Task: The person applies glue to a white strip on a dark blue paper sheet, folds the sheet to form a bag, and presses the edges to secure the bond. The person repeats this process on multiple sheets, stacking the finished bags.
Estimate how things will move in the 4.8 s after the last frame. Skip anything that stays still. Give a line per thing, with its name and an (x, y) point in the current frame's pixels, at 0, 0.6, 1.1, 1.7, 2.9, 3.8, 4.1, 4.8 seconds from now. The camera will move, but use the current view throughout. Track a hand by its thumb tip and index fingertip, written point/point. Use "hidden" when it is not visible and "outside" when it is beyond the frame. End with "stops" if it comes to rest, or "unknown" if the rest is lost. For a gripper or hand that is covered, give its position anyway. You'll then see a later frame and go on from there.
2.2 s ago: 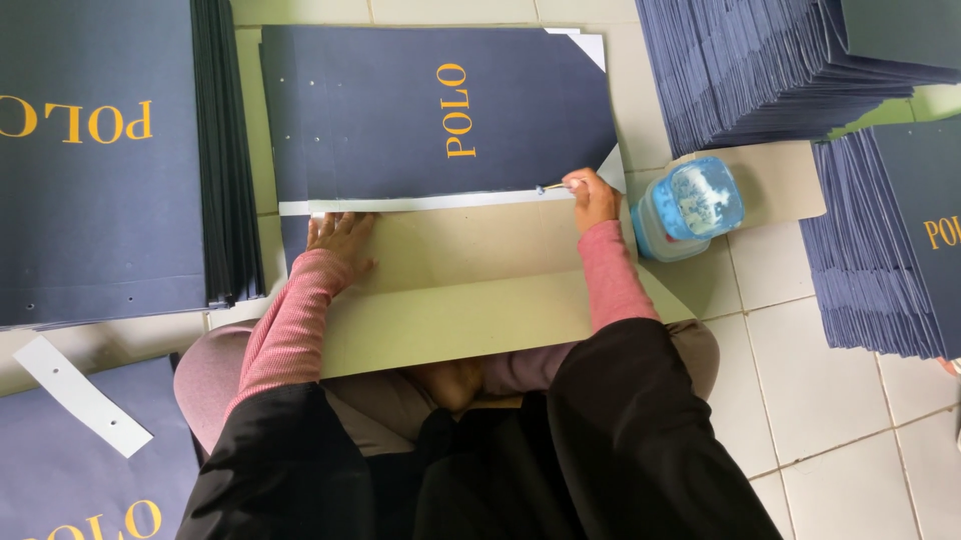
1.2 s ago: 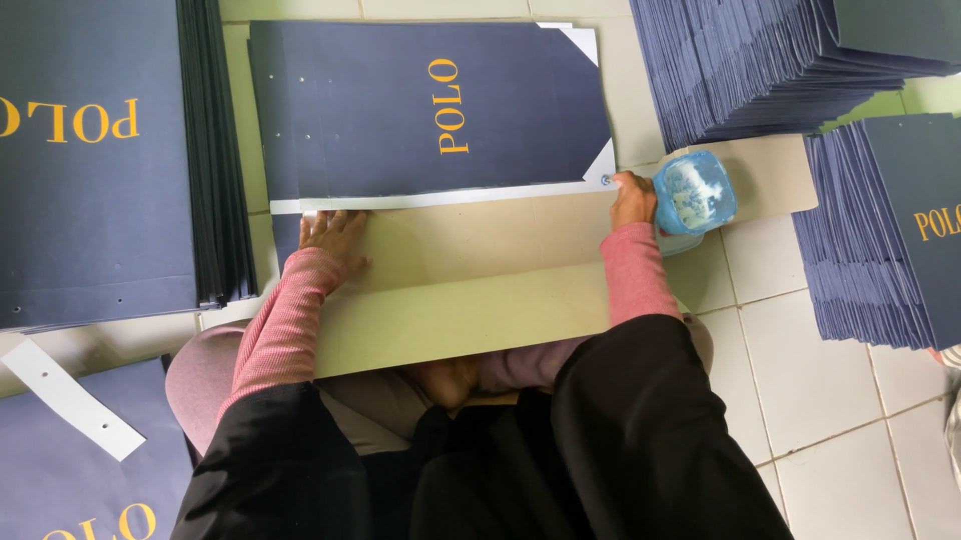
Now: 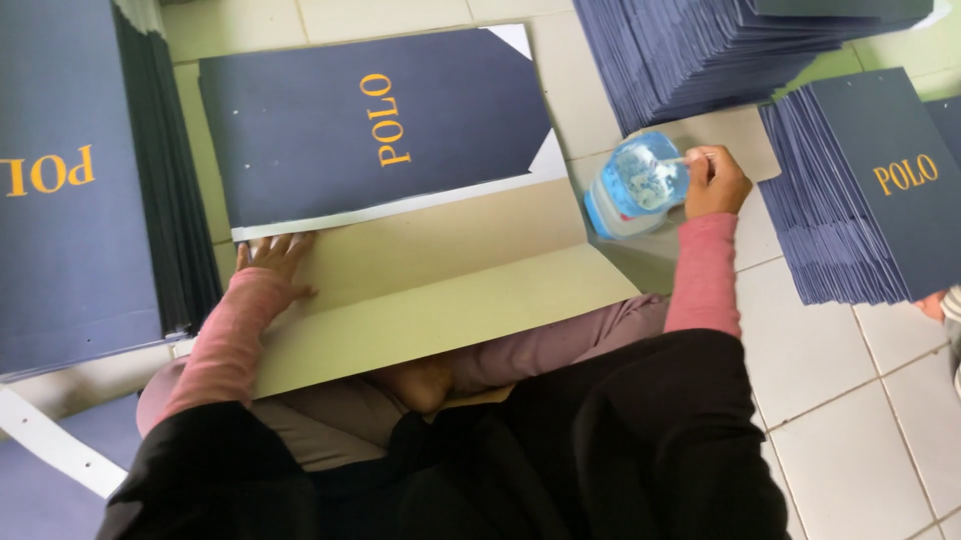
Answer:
thin glue applicator stick: (680, 160) (651, 192) (677, 147) (557, 169) (565, 169) (558, 168) (549, 168) (565, 165)
left hand: (312, 289)/(310, 235) (425, 258)/(400, 215) (449, 253)/(414, 207) (456, 252)/(418, 211) stops
right hand: (696, 151)/(690, 154) (660, 185)/(651, 184) (699, 145)/(690, 141) (564, 164)/(557, 164) (571, 166)/(564, 164) (568, 170)/(559, 165) (560, 169)/(550, 165) (576, 167)/(566, 162)

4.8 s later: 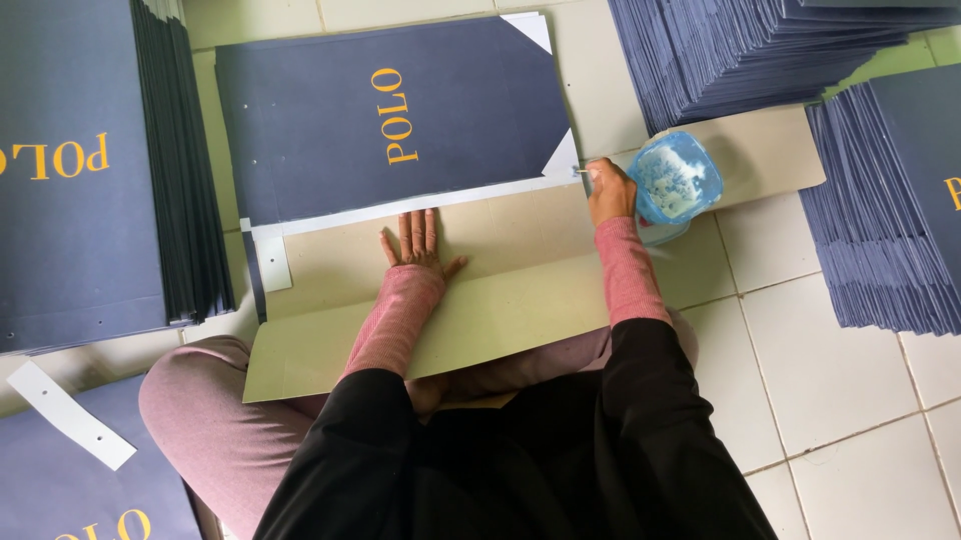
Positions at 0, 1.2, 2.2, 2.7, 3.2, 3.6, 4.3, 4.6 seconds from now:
thin glue applicator stick: (584, 171) (687, 217) stops
left hand: (467, 258)/(431, 214) (466, 264)/(434, 210) (468, 255)/(436, 210) (196, 220)/(224, 225) (274, 240)/(278, 236) (279, 248)/(277, 237) (289, 250)/(280, 245) (291, 252)/(283, 246)
right hand: (596, 174)/(586, 168) (555, 217)/(576, 191) (452, 364)/(451, 328) (447, 252)/(442, 237) (427, 216)/(429, 213) (427, 221)/(432, 218) stops

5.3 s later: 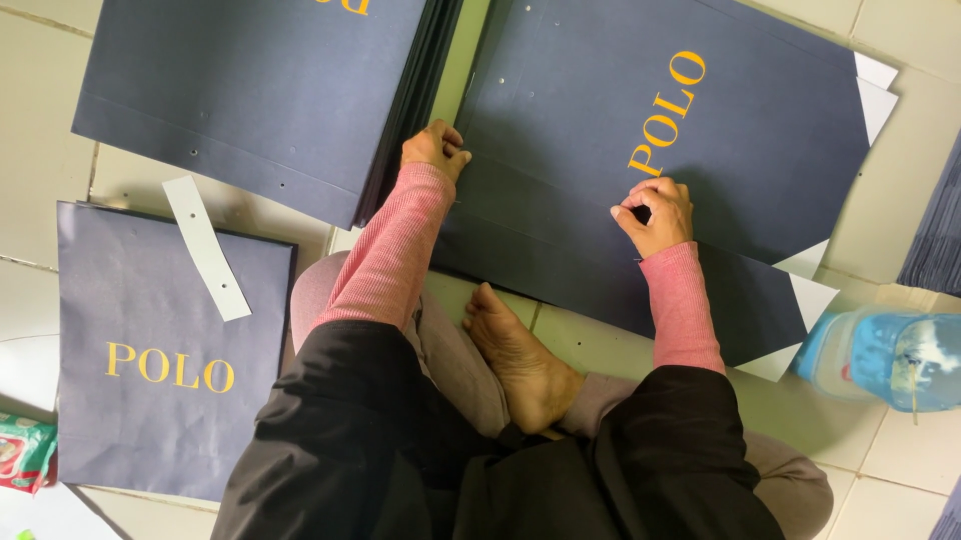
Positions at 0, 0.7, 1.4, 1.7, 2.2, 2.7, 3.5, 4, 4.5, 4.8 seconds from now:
left hand: (465, 160)/(460, 149) (465, 170)/(458, 147) (555, 241)/(546, 178) (585, 251)/(581, 188) (583, 251)/(589, 194) (590, 243)/(593, 189) (696, 277)/(700, 224) (694, 278)/(706, 228) stops
right hand: (616, 213)/(627, 215) (616, 211)/(626, 212) (615, 208)/(626, 209) (620, 207)/(631, 205) (694, 237)/(704, 235) (696, 235)/(707, 238) (719, 237)/(728, 233) (758, 258)/(768, 256) (762, 258)/(777, 257) (716, 272)/(760, 253)

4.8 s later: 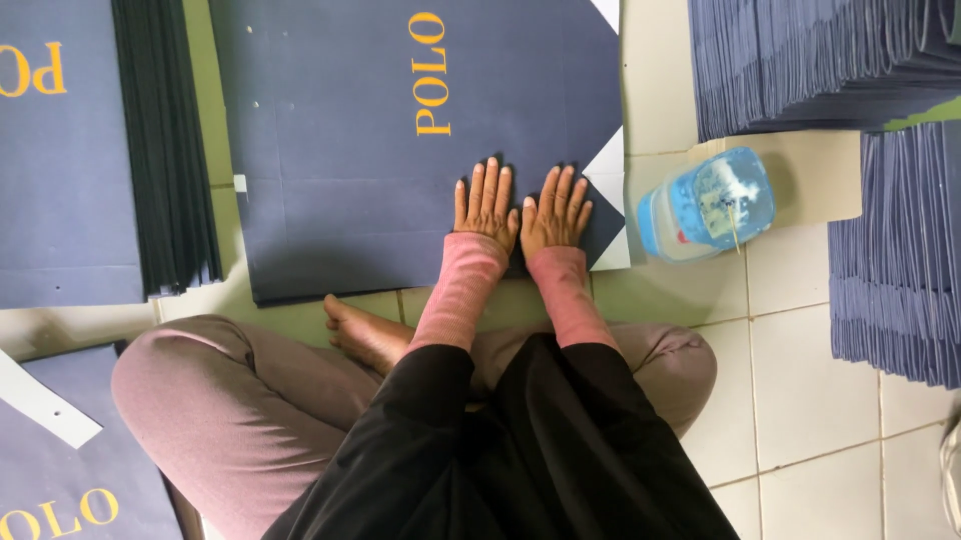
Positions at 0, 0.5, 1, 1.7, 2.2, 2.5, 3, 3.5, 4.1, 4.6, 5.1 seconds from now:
dark blue POLO paper bag sheet: (429, 123) (424, 121) (419, 113) (407, 118) (407, 107) (405, 101) (401, 108) (407, 98) (409, 74) (413, 61) (400, 88)
left hand: (515, 215)/(507, 170) (363, 188)/(324, 155) (360, 181)/(322, 150) (341, 171)/(314, 137) (294, 175)/(267, 137) (293, 177)/(269, 142) (291, 182)/(269, 147) (301, 177)/(273, 142) (208, 167)/(193, 151) (229, 159)/(191, 128) (240, 149)/(221, 128)
right hand: (530, 203)/(556, 172) (537, 176)/(590, 159) (536, 153)/(590, 140) (355, 229)/(353, 185) (503, 194)/(509, 158) (531, 176)/(565, 152) (387, 189)/(378, 150) (491, 247)/(478, 205) (789, 20)/(765, 14) (596, 175)/(622, 170) (585, 140)/(597, 129)

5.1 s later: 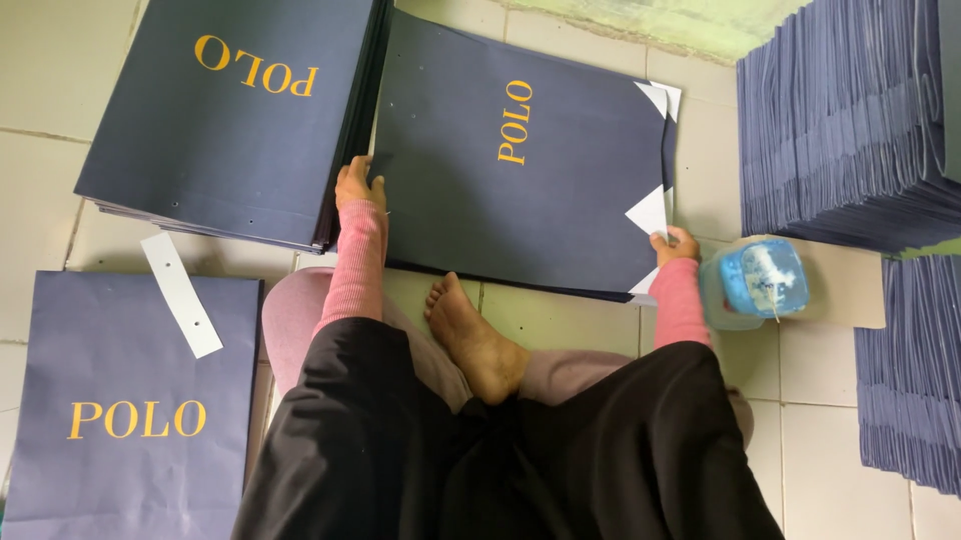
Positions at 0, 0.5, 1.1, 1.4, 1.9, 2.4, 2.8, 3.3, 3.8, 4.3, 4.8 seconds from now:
dark blue POLO paper bag sheet: (515, 160) (522, 176) (525, 196) (527, 195) (536, 191) (546, 198) (545, 206) (546, 228) (555, 225) stops
left hand: (382, 178)/(373, 160) (363, 168)/(362, 167) (383, 198)/(376, 189) (392, 184)/(384, 184) (377, 160)/(376, 161) (369, 156)/(364, 157) (350, 144)/(349, 144) (405, 132)/(399, 131) (437, 118)/(428, 120) (543, 187)/(534, 168) (574, 191)/(568, 184)
right hand: (654, 234)/(664, 228) (675, 266)/(688, 254) (664, 268)/(678, 270) (676, 267)/(684, 268) (697, 264)/(700, 267) (725, 268)/(729, 268) (736, 276)/(736, 268) (666, 271)/(701, 230) (574, 228)/(586, 200) (547, 206)/(577, 197) (581, 198)/(593, 196)

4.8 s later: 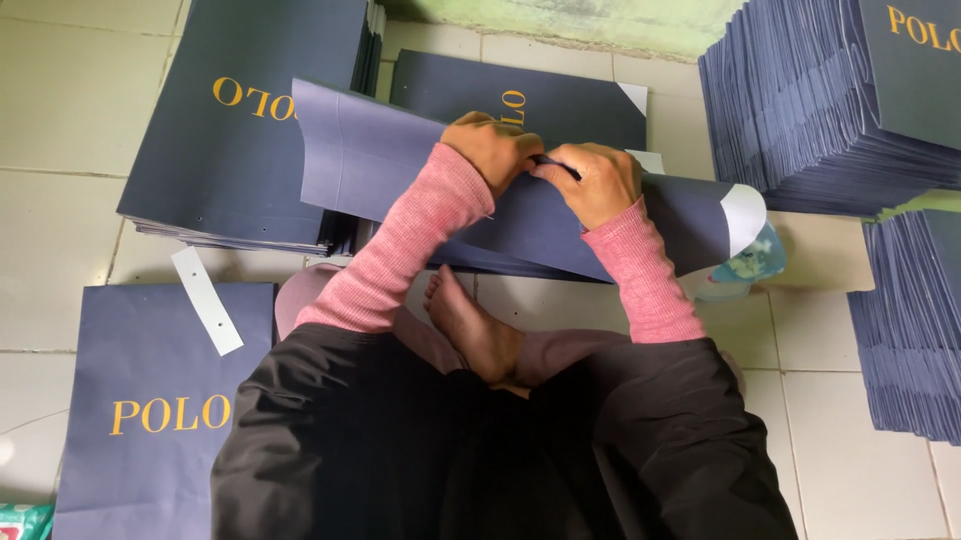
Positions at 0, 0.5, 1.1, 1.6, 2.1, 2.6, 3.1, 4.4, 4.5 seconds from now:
dark blue POLO paper bag sheet: (518, 195) (504, 185) (514, 186) (518, 190) (590, 130) (643, 99) (507, 187) (517, 308) (516, 318)
left hand: (533, 165)/(526, 159) (521, 137)/(515, 133) (526, 142)/(524, 142) (488, 128)/(490, 131) (171, 79)/(174, 64) (353, 125)/(350, 91) (530, 245)/(524, 210) (515, 229)/(500, 194) (516, 236)/(499, 201)
right hand: (536, 167)/(547, 164) (698, 189)/(697, 186) (611, 173)/(605, 170) (600, 153)/(592, 168) (747, 96)/(734, 98) (721, 156)/(720, 145) (516, 270)/(532, 277) (528, 425)/(536, 416) (524, 443)/(519, 440)

